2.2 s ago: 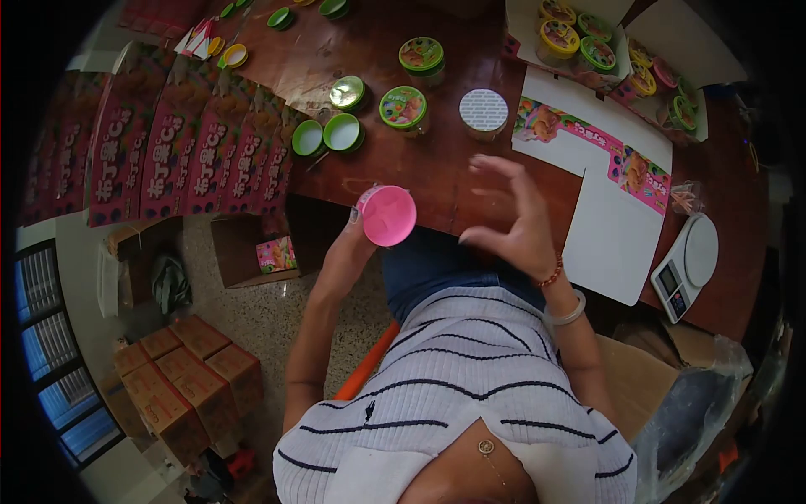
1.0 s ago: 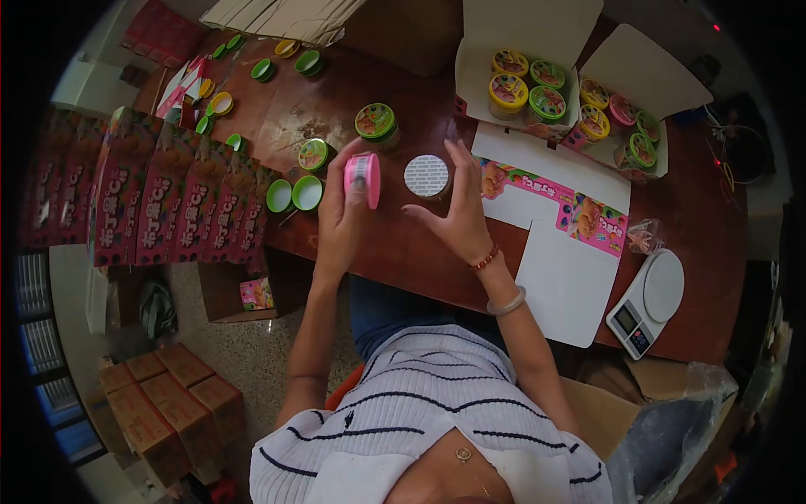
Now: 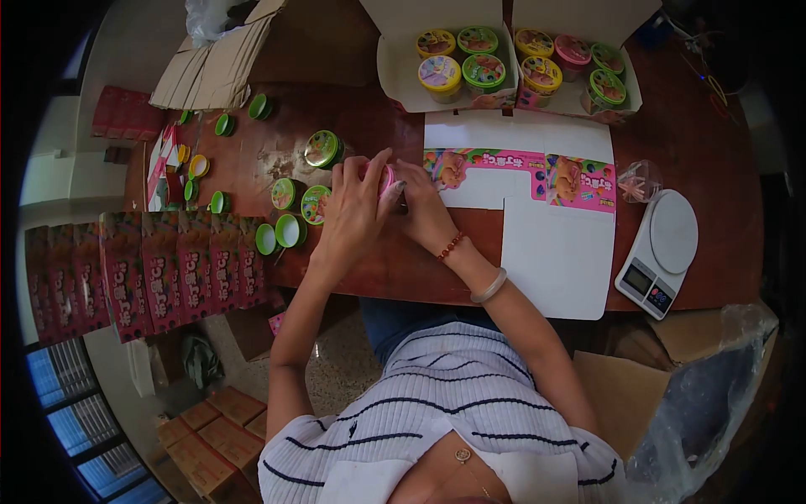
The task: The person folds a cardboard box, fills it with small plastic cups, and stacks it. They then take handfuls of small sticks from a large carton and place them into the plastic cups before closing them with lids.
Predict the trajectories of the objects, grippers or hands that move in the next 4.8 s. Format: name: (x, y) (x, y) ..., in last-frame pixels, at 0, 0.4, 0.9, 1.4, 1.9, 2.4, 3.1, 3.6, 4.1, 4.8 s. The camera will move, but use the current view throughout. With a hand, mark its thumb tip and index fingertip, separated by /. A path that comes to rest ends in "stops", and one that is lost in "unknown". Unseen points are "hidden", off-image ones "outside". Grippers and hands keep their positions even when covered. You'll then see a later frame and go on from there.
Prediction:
pink cup lid: (388, 184) (379, 182) (379, 188) (365, 236) (367, 246) (473, 241) (586, 59) (606, 76) (624, 92) (624, 92)
sealed clear cup of candy sticks: (399, 199) (395, 197) (396, 198) (401, 240) (405, 255) (499, 260) (587, 80) (607, 94) (623, 108) (623, 108)
pink printed display box: (573, 69) (573, 69) (573, 69) (573, 69) (573, 69) (573, 69) (573, 69) (573, 69) (638, 81) (624, 82)
left hand: (397, 188)/(386, 150) (397, 191)/(390, 151) (389, 186)/(383, 153) (371, 222)/(380, 208) (396, 262)/(379, 220) (504, 279)/(507, 227) (606, 70)/(580, 35) (611, 78)/(585, 42) (622, 69)/(598, 21) (577, 38)/(567, 29)
right hand: (390, 206)/(389, 166) (391, 204)/(393, 167) (388, 205)/(394, 167) (392, 257)/(390, 228) (419, 267)/(421, 219) (521, 221)/(486, 210) (647, 66)/(652, 74) (631, 79)/(630, 83) (640, 101)/(678, 76) (662, 88)/(662, 78)

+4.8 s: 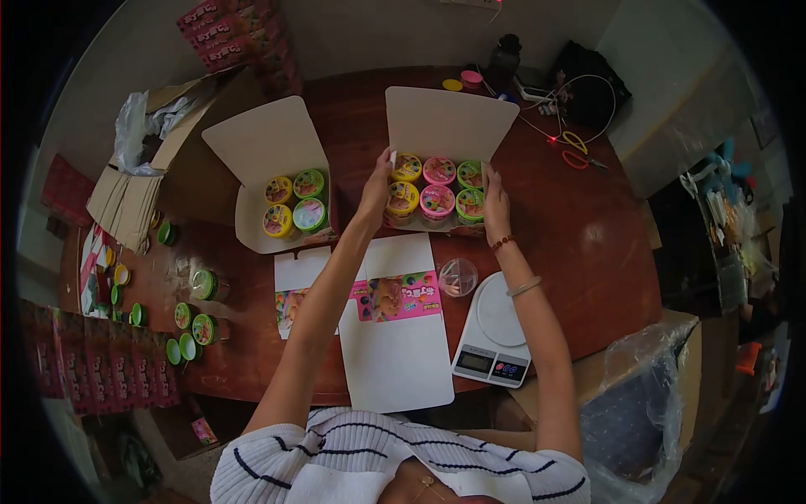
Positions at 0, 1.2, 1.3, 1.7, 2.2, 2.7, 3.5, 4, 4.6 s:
pink printed display box: (437, 189) (436, 197) (435, 198) (440, 199) (432, 192) (403, 210) (51, 349) (46, 355) (46, 355)
left hand: (390, 162)/(389, 150) (384, 216)/(381, 193) (386, 217)/(382, 193) (405, 217)/(417, 174) (400, 224)/(416, 195) (375, 259)/(372, 211) unknown
right hand: (482, 178)/(488, 165) (486, 223)/(493, 199) (486, 223)/(493, 200) (484, 217)/(483, 183) (464, 234)/(454, 199) (466, 238)/(481, 173) (48, 308)/(47, 292) (66, 326)/(63, 301) (351, 286)/(372, 261)

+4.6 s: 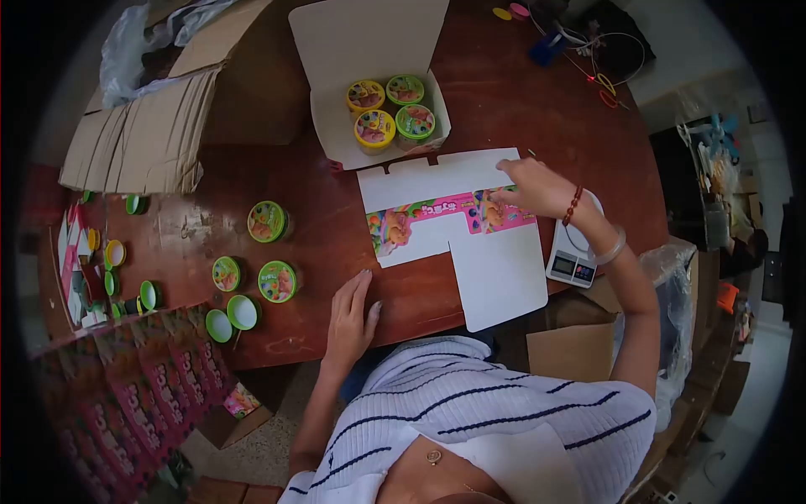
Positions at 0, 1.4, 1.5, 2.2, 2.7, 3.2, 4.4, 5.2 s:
pink and white foldable display box: (460, 224) (437, 367) (440, 351) (461, 290) (452, 283) (422, 301) (437, 314) (573, 172)
left hand: (378, 304)/(370, 273) (315, 397)/(313, 304) (271, 289)/(319, 266) (404, 285)/(393, 247) (388, 315)/(393, 249) (387, 294)/(333, 257) (410, 297)/(381, 252) (380, 234)/(375, 224)
right hand: (490, 198)/(499, 172) (585, 243)/(545, 263) (630, 234)/(572, 257) (518, 290)/(537, 251) (490, 293)/(511, 231) (478, 283)/(496, 238) (457, 296)/(464, 244) (540, 223)/(521, 198)

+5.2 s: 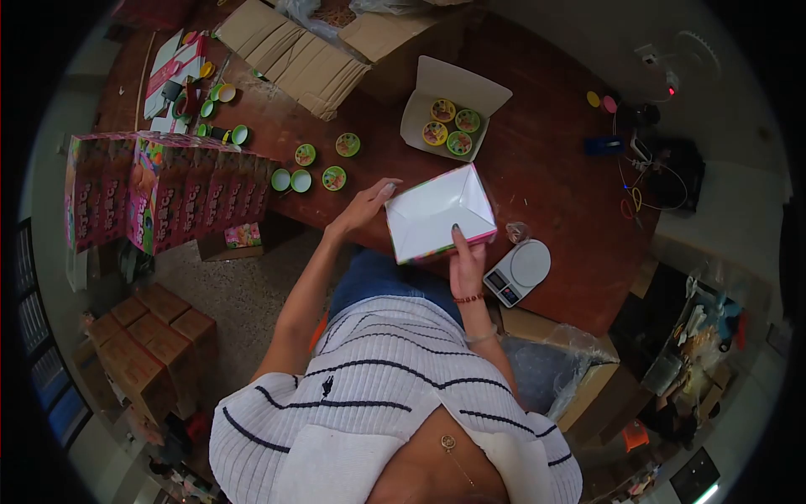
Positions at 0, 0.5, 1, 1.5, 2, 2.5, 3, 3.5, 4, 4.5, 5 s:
pink and white foldable display box: (440, 214) (530, 132) (581, 143) (581, 143) (589, 148) (582, 160) (592, 157) stops
open display box with four cups: (447, 120) (447, 120) (521, 114) (534, 111) stops
candy cup with green lid: (348, 145) (348, 145) (348, 145) (348, 145) (356, 144) (597, 163) stops
large brown carton of candy sticks: (340, 44) (340, 44) (340, 44) (340, 44) (340, 44) (340, 44) (340, 44) (353, 8) (365, 16) stops
yellow lid with white inside: hidden hidden hidden hidden hidden hidden hidden hidden (237, 12) (249, 13) (243, 98)
yellow lid with white inside: hidden hidden hidden hidden hidden hidden hidden hidden outside outside (259, 11)
left hand: (395, 193)/(398, 186) (403, 129)/(391, 119) (486, 122)/(477, 103) (360, 167)/(338, 133) (370, 155)/(353, 133) (595, 178)/(592, 150) (431, 143)/(437, 147) (283, 68)/(286, 56) (243, 56)/(245, 53) (279, 4)/outside (279, 10)/(283, 1)
right hand: (455, 231)/(461, 217) (472, 171)/(487, 155) (540, 137)/(543, 140) (529, 136)/(545, 119) (592, 169)/(615, 173) (599, 193)/(589, 194) (568, 186)/(576, 185) (348, 72)/(348, 31) (361, 62)/(356, 54) (369, 60)/(363, 51) (364, 59)/(365, 48)

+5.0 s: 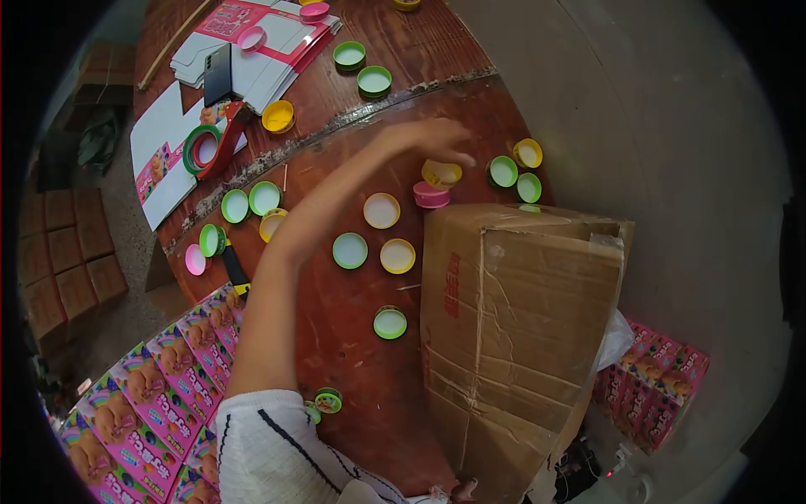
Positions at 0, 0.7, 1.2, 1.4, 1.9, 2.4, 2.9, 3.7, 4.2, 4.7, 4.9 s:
large brown carton of candy sticks: (516, 328) (519, 335) (519, 326) (524, 321) (511, 313) (504, 340) (508, 338) (508, 338) (508, 338) (508, 338) (518, 383)
yellow lid with white inside: (528, 152) (390, 170) (359, 276) (359, 276) (359, 276) hidden hidden hidden hidden hidden hidden
green lid with white inside: (504, 170) (356, 183) (329, 242) (329, 242) (329, 242) (329, 242) (329, 242) hidden hidden hidden hidden
green lid with white inside: (529, 188) (400, 220) (351, 336) (351, 336) (351, 336) (351, 336) (351, 336) hidden hidden hidden hidden
pink plastic lid: (432, 194) (377, 235) (324, 343) stops
all-yellow plastic lid: (278, 116) (278, 116) (283, 143) (339, 210) (339, 210) (339, 210) (339, 210) hidden hidden hidden hidden
left hand: (460, 184)/(474, 151) (396, 226)/(402, 192) (347, 154)/(328, 123) (306, 172)/(300, 163) (212, 230)/(195, 229) (296, 270)/(289, 271) (341, 342)/(323, 323) (356, 457)/(364, 452) outside outside outside/(520, 500)
right hand: (466, 462)/(476, 446) (470, 460)/(487, 441) (469, 461)/(487, 443) (472, 462)/(485, 444) (459, 450)/(472, 437) (474, 477)/(491, 469) (374, 493)/(380, 489) outside outside outside outside

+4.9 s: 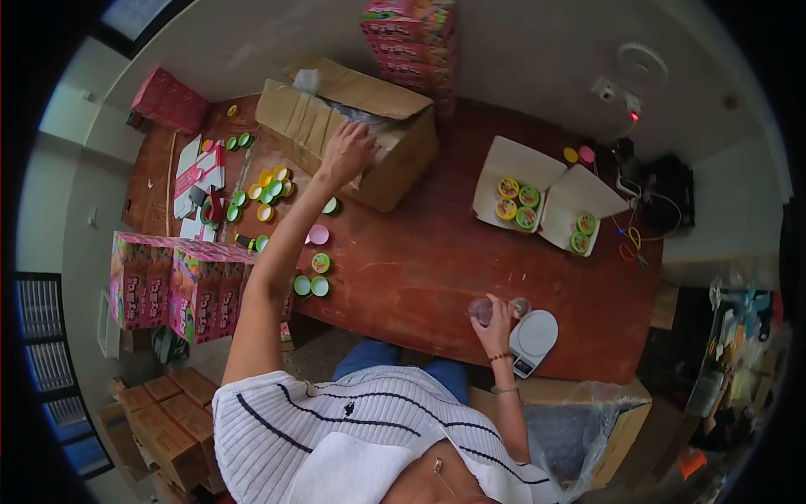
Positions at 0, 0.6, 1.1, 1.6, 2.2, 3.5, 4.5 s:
large brown carton of candy sticks: (355, 132) (318, 137) (301, 131) (322, 120) stops
translucent plastic liner bag: (334, 103) (313, 113) (309, 113) (323, 115) (346, 126) (347, 106) (347, 106)
clear plastic cup: (482, 310) (341, 131) (344, 118) (335, 135) (373, 117) (356, 115) (381, 106)
handful of colored candy sticks: hidden hidden hidden hidden hidden (340, 88) (377, 100)
left hand: (373, 149)/(368, 139) (312, 127)/(314, 125) (328, 143)/(329, 141) (310, 139)/(308, 138) (351, 104)/(355, 92) (350, 95)/(351, 87) (360, 140)/(367, 120)
right hand: (477, 316)/(493, 294) (321, 132)/(343, 131) (327, 123)/(350, 114) (320, 146)/(344, 128) (361, 108)/(394, 110) (344, 123)/(357, 104) (368, 115)/(386, 100)

